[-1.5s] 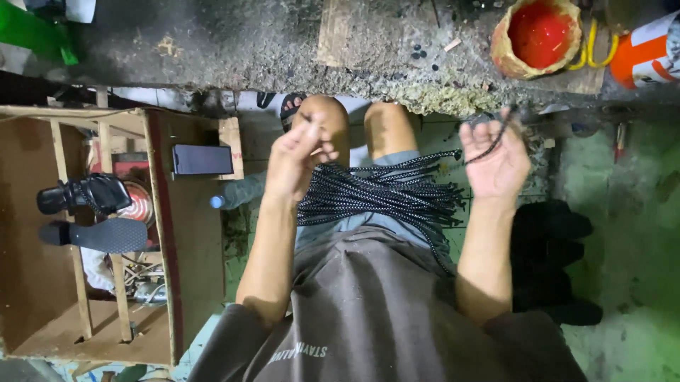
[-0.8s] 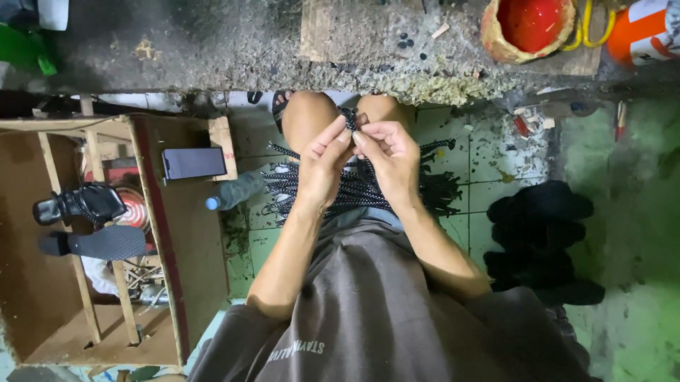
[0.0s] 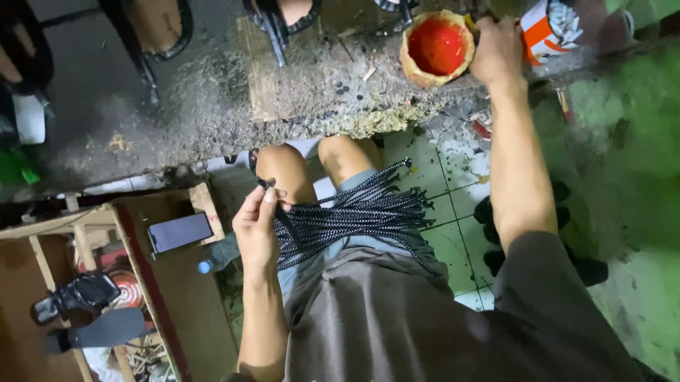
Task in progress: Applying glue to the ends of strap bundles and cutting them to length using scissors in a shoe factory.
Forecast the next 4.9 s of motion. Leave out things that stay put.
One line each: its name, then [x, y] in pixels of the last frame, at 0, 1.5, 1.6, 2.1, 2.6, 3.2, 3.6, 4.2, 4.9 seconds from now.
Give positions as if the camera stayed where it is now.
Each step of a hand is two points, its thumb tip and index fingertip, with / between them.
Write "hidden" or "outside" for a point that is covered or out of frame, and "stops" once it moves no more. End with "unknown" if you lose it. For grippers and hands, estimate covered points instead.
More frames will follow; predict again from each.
yellow-handled scissors: [475, 23] [334, 205] [334, 200] [336, 200] [336, 203] [335, 202] [341, 191] [346, 190] [329, 202]
black speckled strap: [280, 212] [282, 169] [287, 172] [294, 180] [297, 190] [299, 192] [313, 192] [320, 197] [272, 194]
left hand: [272, 193]/[276, 188] [290, 175]/[268, 163] [297, 176]/[273, 163] [299, 183]/[292, 172] [306, 193]/[300, 178] [306, 195]/[302, 180] [318, 196]/[313, 183] [321, 206]/[313, 191] [224, 164]/[229, 148]
right hand: [476, 47]/[478, 26] [335, 210]/[328, 202] [332, 207]/[325, 195] [341, 206]/[332, 208] [334, 209]/[332, 204] [327, 216]/[329, 202] [324, 198]/[326, 201] [330, 196]/[326, 194] [319, 235]/[316, 196]

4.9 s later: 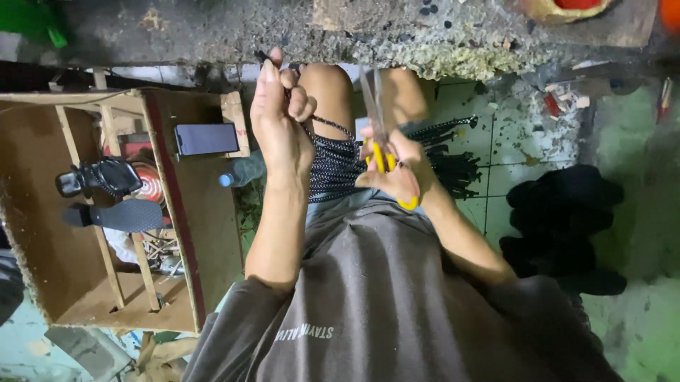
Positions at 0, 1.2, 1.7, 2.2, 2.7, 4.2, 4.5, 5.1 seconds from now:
yellow-handled scissors: [381, 146] [399, 151] [380, 160] [381, 166] [471, 152] [504, 165] [556, 182] [507, 170]
black speckled strap: [319, 121] [311, 110] [348, 134] [342, 140] hidden [146, 24] stops
black speckled strap: hidden hidden hidden hidden hidden [457, 130] [474, 154] [442, 156]
left hand: [273, 71]/[281, 52] [309, 128]/[323, 122] [335, 147]/[346, 130] [330, 149]/[345, 135] outside [365, 162]/[373, 155] [350, 168]/[357, 160] [400, 180]/[413, 158]
right hand: [360, 180]/[364, 135] [404, 155]/[376, 150] [396, 151]/[354, 160] [414, 151]/[363, 181] [496, 154]/[444, 158] [486, 165]/[474, 155] [528, 176]/[510, 171] [492, 157]/[483, 145]

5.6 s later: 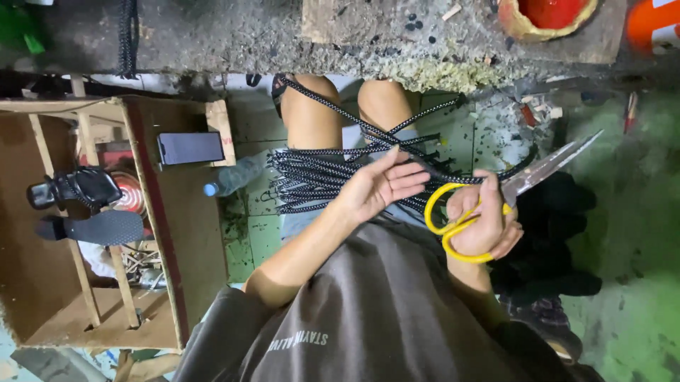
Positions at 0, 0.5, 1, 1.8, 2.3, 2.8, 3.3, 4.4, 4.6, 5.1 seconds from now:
yellow-handled scissors: [506, 193] [510, 189] [522, 175] [424, 168] [383, 166] [398, 195] [468, 138] [405, 154] [407, 154] [398, 158]
black speckled strap: [430, 170] [414, 154] [434, 179] [285, 107] [343, 208] [268, 101] [388, 171] [361, 182] [363, 182] [338, 138]
left hand: [390, 149]/[404, 154] [367, 154]/[355, 123] [353, 159]/[372, 143] [283, 123]/[286, 105] [347, 145]/[353, 135] [265, 98]/[273, 79] [307, 153]/[319, 130] [379, 144]/[377, 131] [380, 145]/[379, 132] [334, 105]/[324, 83]
right hand: [493, 182]/[478, 172] [501, 182]/[487, 170] [507, 167]/[492, 160] [410, 173]/[402, 173] [376, 182]/[369, 150] [393, 198]/[384, 201] [453, 132]/[456, 116] [381, 170]/[382, 157] [380, 166]/[382, 156] [378, 178]/[382, 147]

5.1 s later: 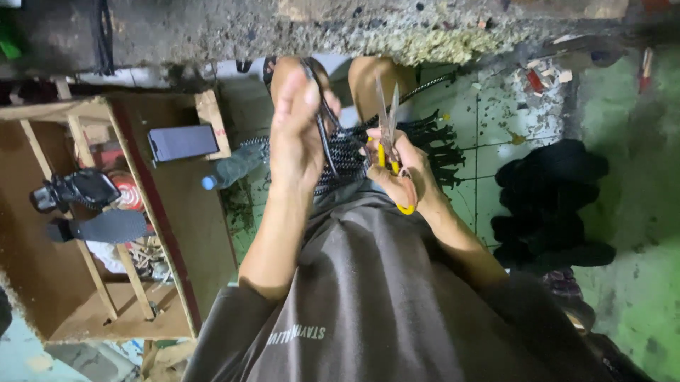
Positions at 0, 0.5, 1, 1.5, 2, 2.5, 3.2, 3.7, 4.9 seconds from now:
yellow-handled scissors: [389, 149] [395, 147] [385, 153] [381, 151] [380, 152] [384, 160] [357, 183] [360, 173] [467, 157]
black speckled strap: [324, 133] [317, 120] [307, 119] [305, 119] [305, 123] [347, 175] [296, 130] [318, 147] [145, 33]
left hand: [316, 98]/[305, 76] [286, 82]/[272, 67] [275, 82]/[259, 68] [271, 82]/[254, 72] [266, 92]/[248, 81] [333, 177]/[351, 169] [288, 144]/[308, 132] [301, 159]/[319, 143] [267, 81]/[279, 71]
right hand: [369, 171]/[372, 138] [353, 171]/[378, 132] [350, 177]/[364, 145] [349, 173]/[361, 146] [354, 172]/[359, 155] [367, 184]/[364, 157] [368, 189]/[338, 193] [395, 161]/[339, 187] [484, 159]/[440, 156]

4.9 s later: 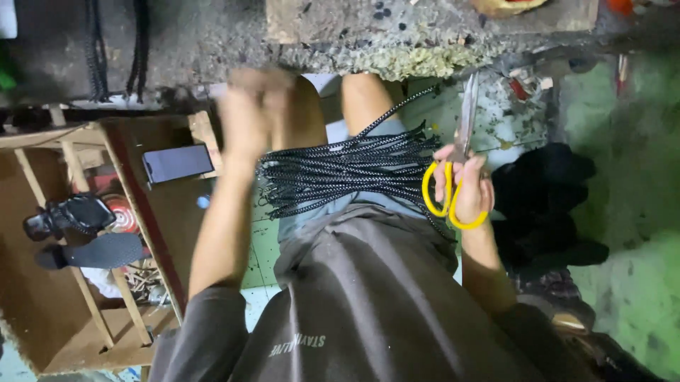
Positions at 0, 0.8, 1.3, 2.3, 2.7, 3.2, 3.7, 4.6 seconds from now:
yellow-handled scissors: [460, 157] [416, 154] [496, 135] [391, 161] [383, 155] [387, 151] [388, 151] [381, 152]
black speckled strap: hidden [379, 144] [450, 145] [359, 145] [371, 147] [359, 151] [359, 139] [337, 136]
left hand: [262, 91]/[273, 80] [364, 148]/[362, 139] [308, 196]/[321, 182] [347, 118]/[350, 113] [367, 126]/[367, 125] [350, 118]/[352, 111] [344, 111]/[356, 97] [321, 104]/[326, 92]
right hand: [476, 157]/[434, 157] [405, 150]/[396, 151] [489, 131]/[472, 150] [383, 168]/[379, 141] [378, 165]/[370, 126] [368, 165]/[365, 152] [366, 158]/[366, 149] [360, 156]/[362, 143]

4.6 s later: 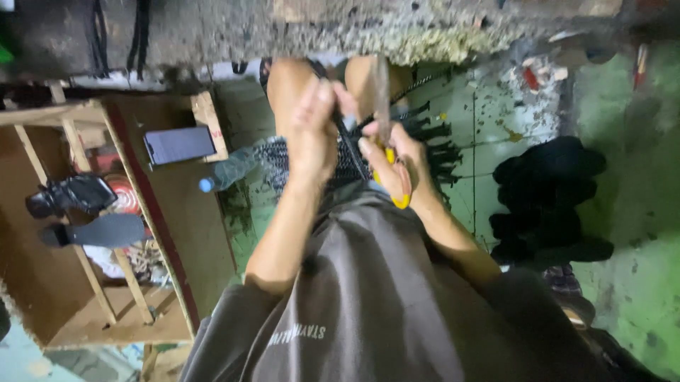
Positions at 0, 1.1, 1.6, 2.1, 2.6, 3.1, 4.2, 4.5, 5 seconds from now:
yellow-handled scissors: [387, 143] [386, 152] [352, 171] [359, 163] [428, 147] [454, 156] [462, 126] [514, 135] [409, 172]
black speckled strap: [342, 125] [350, 165] [290, 102] [322, 134] [220, 82] [139, 41] [122, 44] stops
black speckled strap: hidden hidden hidden hidden hidden hidden [402, 157] [478, 124] [326, 135]
left hand: [327, 91]/[332, 78] [344, 161]/[340, 157] [283, 118]/[299, 111] [308, 142]/[318, 132] [212, 93]/[219, 85] [117, 49]/[120, 20] [385, 178]/[393, 153] [330, 168]/[336, 161] [270, 79]/[225, 68]
right hand: [365, 146]/[367, 133] [369, 178]/[364, 146] [362, 175]/[326, 170] [389, 148]/[333, 168] [461, 143]/[403, 151] [483, 151]/[432, 157] [447, 119]/[448, 108] [495, 125]/[484, 132] [385, 180]/[384, 152]

